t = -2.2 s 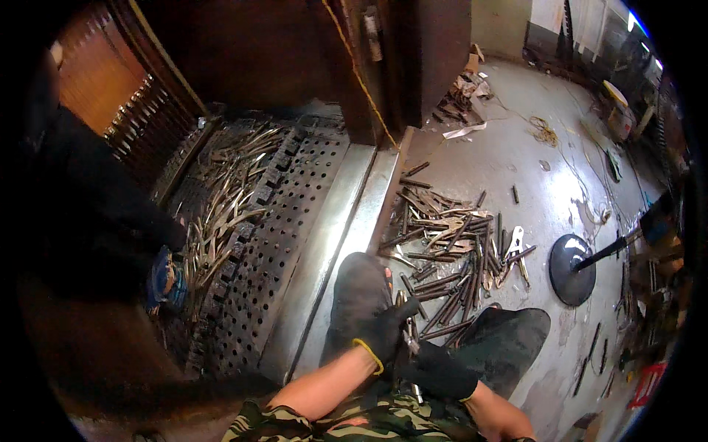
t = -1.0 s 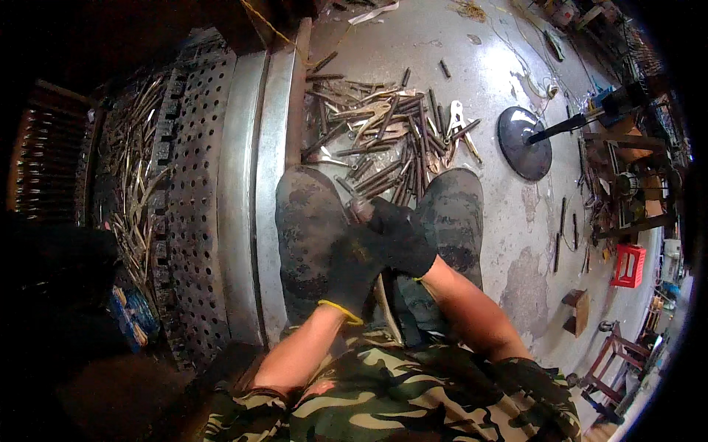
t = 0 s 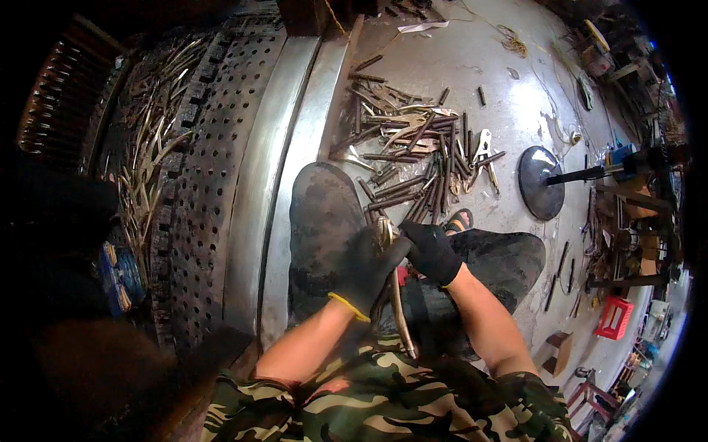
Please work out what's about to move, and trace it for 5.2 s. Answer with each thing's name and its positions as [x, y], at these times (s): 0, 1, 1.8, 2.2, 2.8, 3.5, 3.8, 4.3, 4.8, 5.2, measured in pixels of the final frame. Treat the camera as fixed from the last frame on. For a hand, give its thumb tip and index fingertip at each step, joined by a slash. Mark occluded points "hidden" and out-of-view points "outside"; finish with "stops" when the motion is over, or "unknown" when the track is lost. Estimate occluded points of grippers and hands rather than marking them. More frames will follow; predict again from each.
silver locking pliers: [391, 265] [394, 266] [395, 264] [395, 256] [402, 234] [416, 232] stops
left hand: [401, 242]/[398, 244] [406, 243]/[393, 240] [404, 237]/[399, 241] [396, 235]/[393, 234] [421, 236]/[407, 227] [443, 238]/[415, 228] [441, 235]/[416, 228] [437, 224]/[411, 223] [438, 230]/[410, 220] [440, 233]/[414, 225]
right hand: [399, 247]/[401, 233] [388, 267]/[388, 247] [403, 242]/[400, 235] [411, 252]/[414, 239] [434, 253]/[428, 234] [431, 246]/[429, 227] [428, 253]/[425, 237] [416, 266]/[414, 247] [440, 241]/[433, 227] [432, 241]/[423, 228]

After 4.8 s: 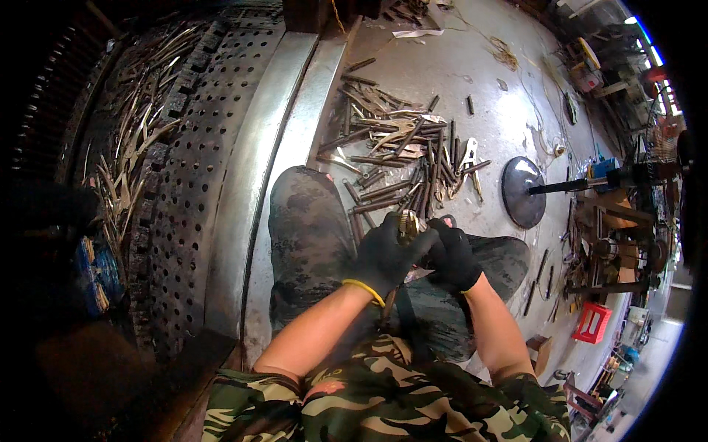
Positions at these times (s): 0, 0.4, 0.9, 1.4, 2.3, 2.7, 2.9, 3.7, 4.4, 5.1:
silver locking pliers: [406, 232] [408, 234] [404, 234] [404, 232] [190, 164] hidden hidden hidden hidden hidden
utility knife: hidden hidden hidden hidden hidden hidden [489, 130] [526, 155] [519, 138] [492, 220]
silver locking pliers: hidden hidden hidden hidden hidden hidden [431, 125] [393, 127] [445, 150] [449, 194]
left hand: [432, 235]/[402, 225] [434, 239]/[406, 230] [430, 234]/[400, 229] [427, 236]/[403, 228] [154, 172]/[166, 157] [146, 131]/[163, 126] [288, 87]/[290, 91] [369, 140]/[364, 132] [411, 175]/[398, 170] [409, 233]/[405, 216]
right hand: [430, 246]/[423, 232] [422, 246]/[414, 233] [416, 264]/[411, 242] [418, 248]/[413, 236] [456, 214]/[457, 223] [456, 194]/[455, 183] [479, 146]/[478, 147] [516, 147]/[511, 152] [509, 147]/[510, 148] [465, 244]/[459, 230]

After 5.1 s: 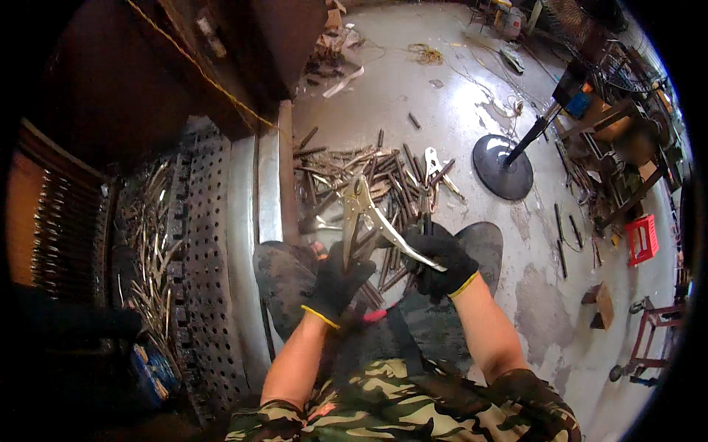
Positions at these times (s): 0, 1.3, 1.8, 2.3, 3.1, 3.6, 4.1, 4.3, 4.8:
utility knife: [426, 215] hidden [331, 250] hidden hidden hidden hidden hidden hidden
silver locking pliers: [363, 215] [349, 299] [372, 316] [363, 302] [344, 284] [348, 287] stops
left hand: [365, 260]/[359, 248] [348, 272]/[350, 274] [371, 286]/[371, 273] [371, 277]/[363, 273] [356, 267]/[353, 263] [359, 272]/[357, 269] [356, 264]/[348, 265] [357, 264]/[351, 264] [360, 269]/[354, 267]
right hand: [409, 248]/[400, 239] [371, 336]/[367, 326] [348, 269]/[350, 256] [367, 274]/[370, 268] [365, 277]/[361, 266] [369, 279]/[359, 272] [357, 284]/[353, 277] [366, 276]/[364, 269] [366, 277]/[361, 272]

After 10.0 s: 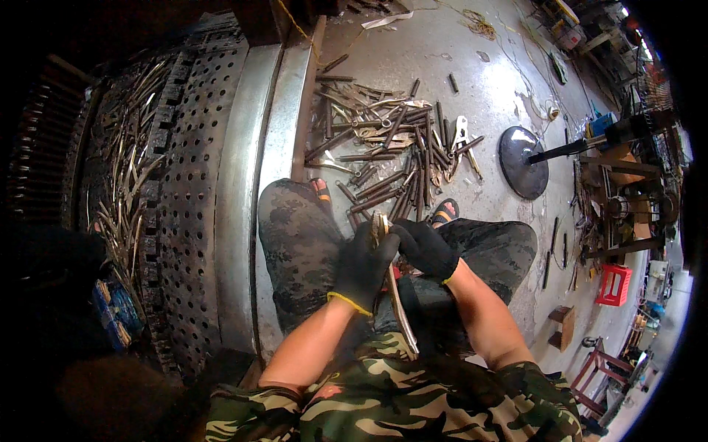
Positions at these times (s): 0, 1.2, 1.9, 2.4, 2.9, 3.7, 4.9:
silver locking pliers: [387, 263] [389, 263] [389, 262] [386, 259] [387, 258] [389, 258] [383, 245]
right hand: [395, 237]/[388, 235] [403, 247]/[390, 235] [393, 250]/[387, 241] [392, 241]/[389, 238] [391, 236]/[389, 239] [391, 243]/[389, 239] [405, 238]/[405, 231]

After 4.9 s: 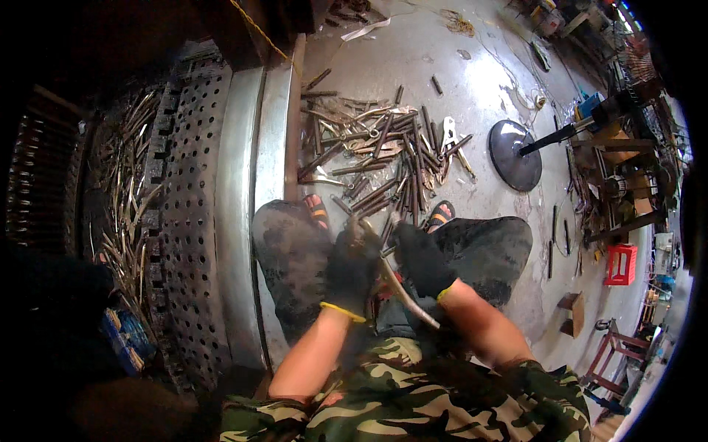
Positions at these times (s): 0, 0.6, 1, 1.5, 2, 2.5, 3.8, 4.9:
utility knife: [391, 229] [389, 233] hidden hidden hidden hidden [472, 109] [453, 159]
silver locking pliers: [376, 254] [369, 240] [373, 240] [373, 240] [371, 243] [371, 237] hidden hidden
silver locking pliers: hidden hidden hidden hidden hidden hidden [369, 161] [419, 198]
left hand: [372, 237]/[368, 234] [396, 246]/[372, 228] [399, 247]/[377, 234] [397, 244]/[373, 236] [394, 247]/[378, 239] [391, 244]/[366, 234] [368, 174]/[353, 167] [426, 210]/[414, 196]
right hand: [397, 246]/[397, 238] [402, 257]/[392, 238] [394, 250]/[387, 235] [391, 261]/[385, 247] [396, 255]/[385, 239] [407, 261]/[406, 249] [465, 99]/[460, 111] [414, 183]/[417, 174]

